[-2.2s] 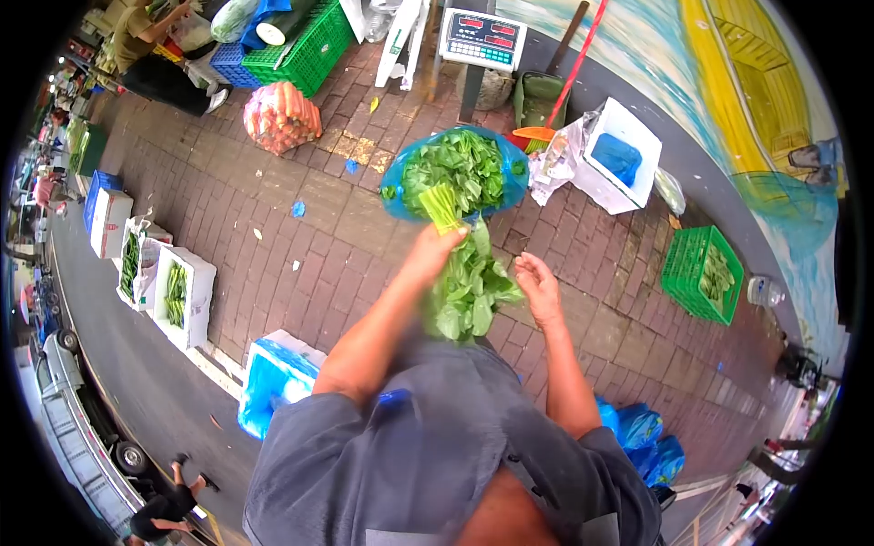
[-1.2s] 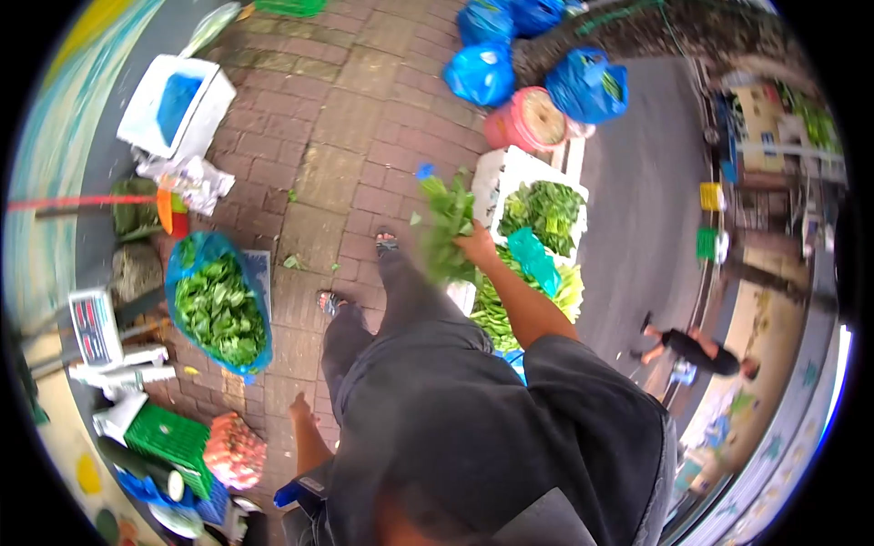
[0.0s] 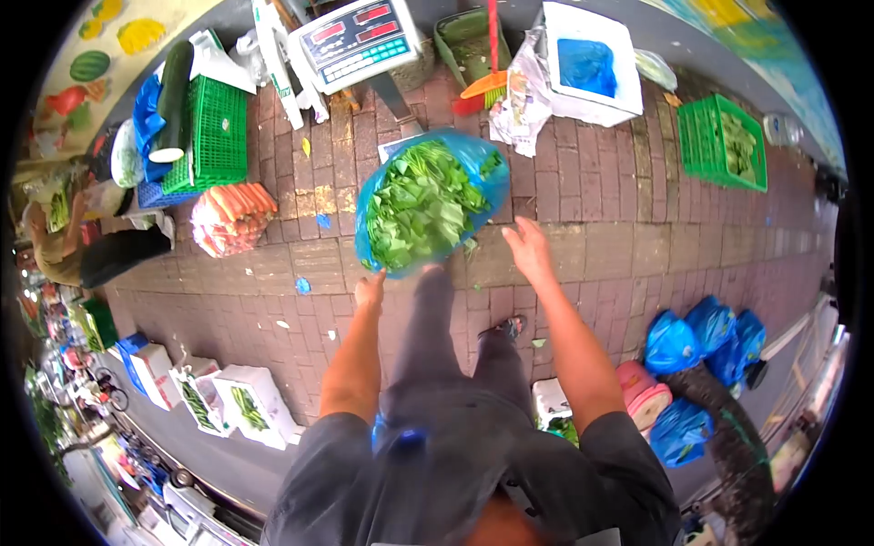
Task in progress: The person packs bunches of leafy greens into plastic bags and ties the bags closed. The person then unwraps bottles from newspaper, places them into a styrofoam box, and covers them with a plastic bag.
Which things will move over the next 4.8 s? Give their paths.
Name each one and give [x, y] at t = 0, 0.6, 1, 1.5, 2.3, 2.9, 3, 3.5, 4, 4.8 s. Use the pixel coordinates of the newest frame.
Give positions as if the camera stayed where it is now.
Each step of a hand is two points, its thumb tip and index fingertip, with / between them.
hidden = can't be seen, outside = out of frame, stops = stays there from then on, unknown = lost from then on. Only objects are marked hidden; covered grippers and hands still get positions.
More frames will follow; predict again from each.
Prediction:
teal plastic bag of leafy greens: [427, 201] [418, 183] [507, 205] [701, 267] [773, 283] [785, 297] [784, 301] [767, 318] [761, 319] [757, 323]
left hand: [381, 270]/[367, 276] [413, 208]/[416, 215] [558, 228]/[549, 234] [744, 272]/[739, 270] [807, 285]/[802, 281] [804, 299]/[804, 295] [802, 302]/[802, 298] [784, 320]/[782, 318] [777, 321]/[775, 319] [775, 341]/[772, 350]
right hand: [505, 230]/[518, 217] [441, 182]/[450, 183] [564, 222]/[570, 226] [729, 297]/[722, 301] [784, 316]/[781, 317] [796, 320]/[792, 323] [797, 323]/[793, 326] [778, 332]/[774, 337] [772, 335]/[768, 344] [768, 315]/[767, 313]

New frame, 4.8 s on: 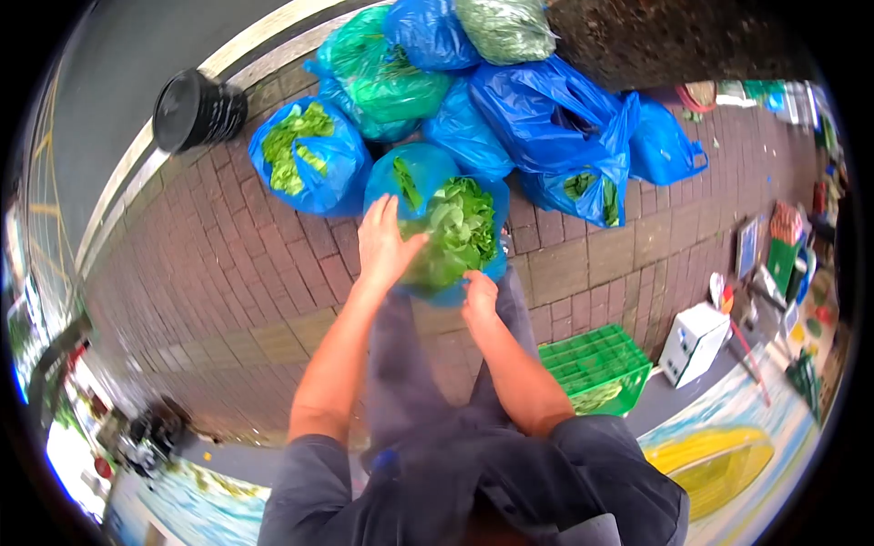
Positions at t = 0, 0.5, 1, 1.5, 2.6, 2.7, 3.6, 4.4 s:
teal plastic bag of leafy greens: [440, 222] [439, 217] [454, 216] [461, 225] [448, 220] [449, 218] [448, 238] [448, 241]
left hand: [420, 236]/[395, 197] [431, 213]/[432, 207] [460, 227]/[450, 227] [464, 221]/[453, 223] [440, 214]/[454, 195] [436, 202]/[450, 185] [447, 228]/[458, 191] [441, 201]/[442, 198]
right hand: [467, 270]/[464, 269] [476, 286]/[473, 292] [475, 250]/[479, 252] [481, 270]/[489, 266] [456, 231]/[476, 209] [460, 228]/[482, 205] [474, 234]/[487, 219] [458, 229]/[457, 225]

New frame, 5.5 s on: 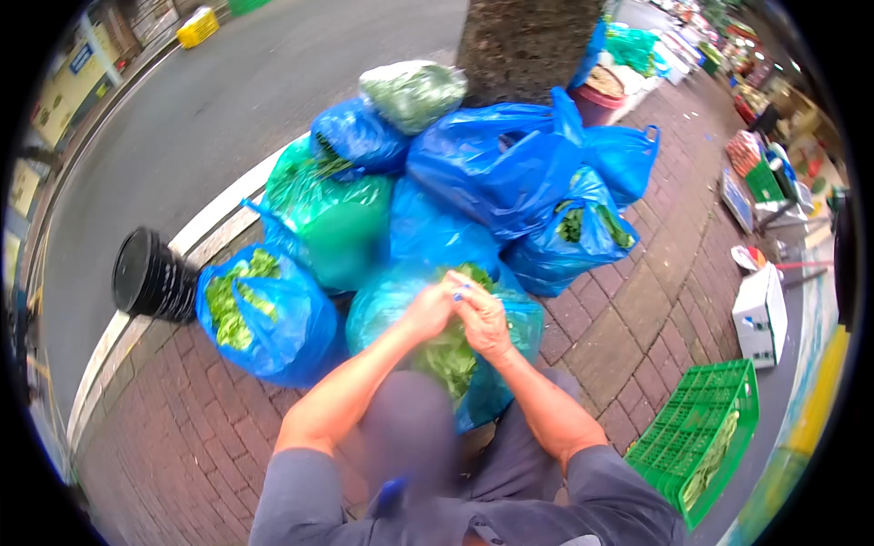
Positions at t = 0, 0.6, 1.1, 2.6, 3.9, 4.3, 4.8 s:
teal plastic bag of leafy greens: [445, 341] [471, 336] [461, 336] [463, 342] stops
left hand: [458, 297]/[466, 296] [450, 306]/[450, 304] [457, 302]/[465, 300] [464, 305]/[454, 318] [456, 313]/[458, 305] [453, 317]/[452, 311] [462, 325]/[456, 318]
right hand: [456, 300]/[448, 290] [467, 299]/[461, 293] [450, 311]/[442, 301] [479, 314]/[482, 313] [470, 303]/[465, 299] [475, 304]/[472, 299] [477, 298]/[472, 297]

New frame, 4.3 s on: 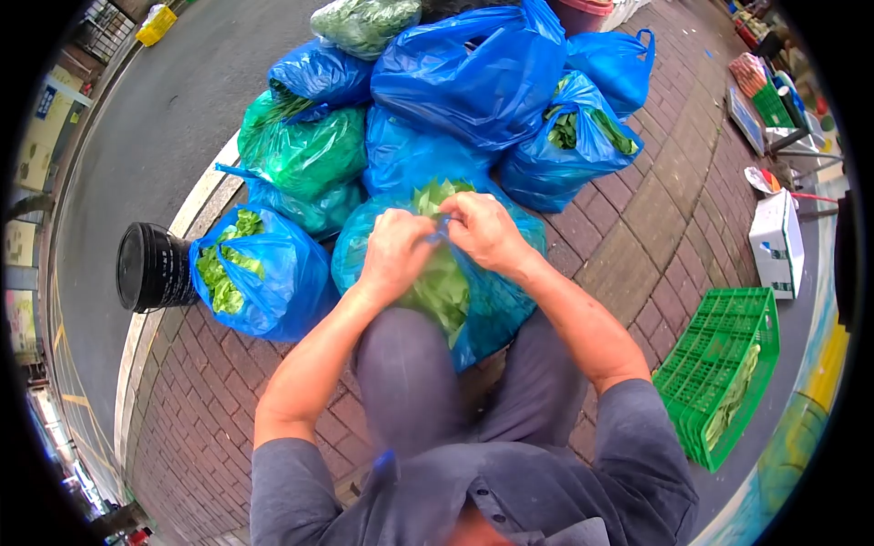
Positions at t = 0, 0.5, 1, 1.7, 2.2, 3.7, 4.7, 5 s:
left hand: [432, 241]/[428, 233] [442, 248]/[433, 241] [431, 263]/[424, 262] [429, 264]/[417, 256] [451, 245]/[453, 230] [446, 237]/[443, 230] [439, 237]/[433, 225] [434, 234]/[433, 228]
right hand: [453, 222]/[450, 218] [457, 216]/[453, 216] [466, 212]/[468, 214] [477, 211]/[475, 205] [477, 247]/[472, 238] [456, 248]/[456, 246] [448, 238]/[447, 233] [443, 233]/[450, 231]

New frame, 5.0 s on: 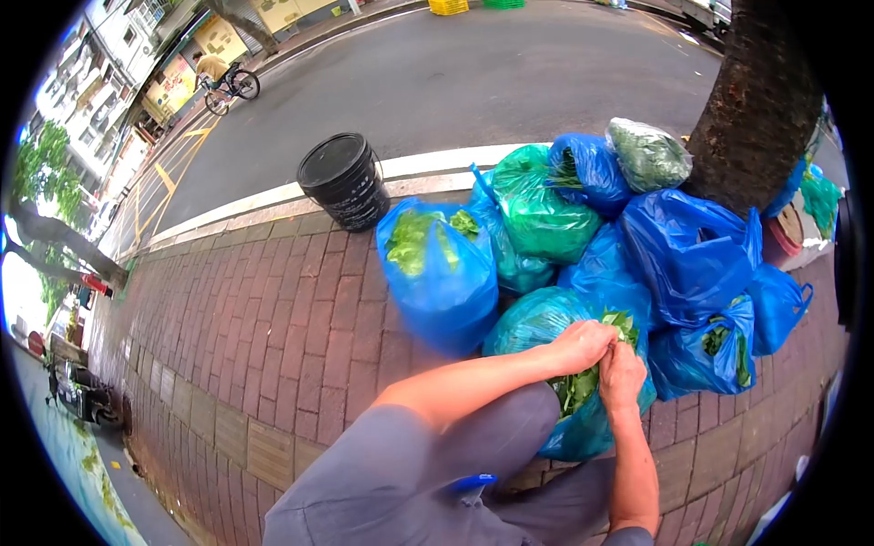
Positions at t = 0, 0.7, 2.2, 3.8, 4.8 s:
teal plastic bag of leafy greens: [569, 371] [579, 373] [606, 377] stops
left hand: [606, 347]/[608, 343] [611, 354]/[612, 351] [364, 400]/[342, 396] unknown
right hand: [608, 351]/[613, 353] [612, 365]/[612, 365] outside unknown

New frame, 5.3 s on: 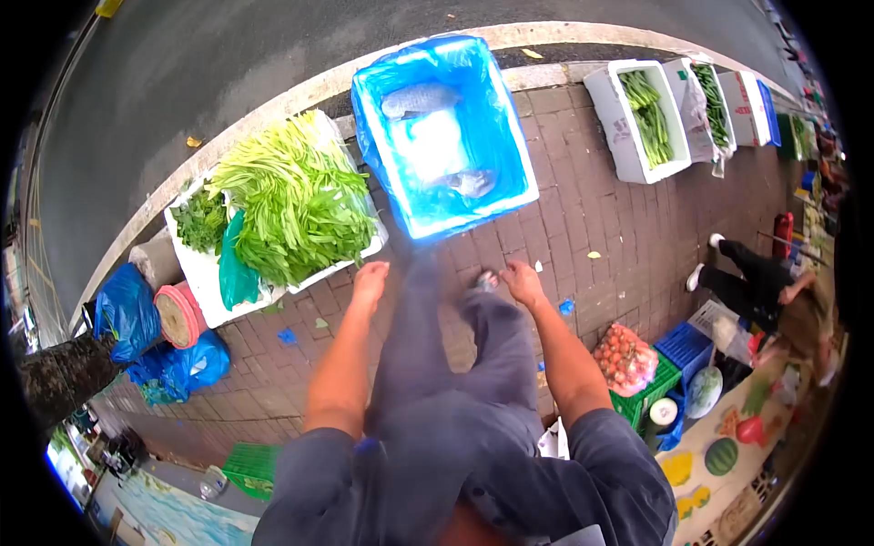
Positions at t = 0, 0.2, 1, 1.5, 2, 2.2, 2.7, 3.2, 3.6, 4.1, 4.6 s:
large blue plastic liner bag: [444, 134] [444, 134] [432, 119] [424, 94] [442, 126] [442, 137] [419, 166] [445, 206] [449, 204] [442, 231] [435, 257]
frosty plastic bottle: [421, 101] [421, 101] [421, 101] [421, 101] [417, 111] [414, 125] [447, 174] [483, 233] [513, 283] hidden hidden
left hand: [386, 264]/[384, 266] [403, 225]/[394, 232] [402, 114]/[405, 114] [465, 121]/[438, 101] [476, 187]/[459, 167] [474, 226]/[462, 202] [449, 234]/[446, 230] [499, 247]/[490, 252] [455, 228]/[452, 228] [440, 276]/[435, 279] [452, 286]/[445, 286]
right hand: [503, 274]/[511, 262] [489, 239]/[496, 222] [502, 148]/[500, 152] [475, 76]/[467, 76] [506, 163]/[506, 161] [504, 154]/[508, 159] [435, 198]/[430, 199] [492, 301]/[487, 298] [530, 189]/[531, 189] [465, 192]/[463, 200] [430, 219]/[438, 212]

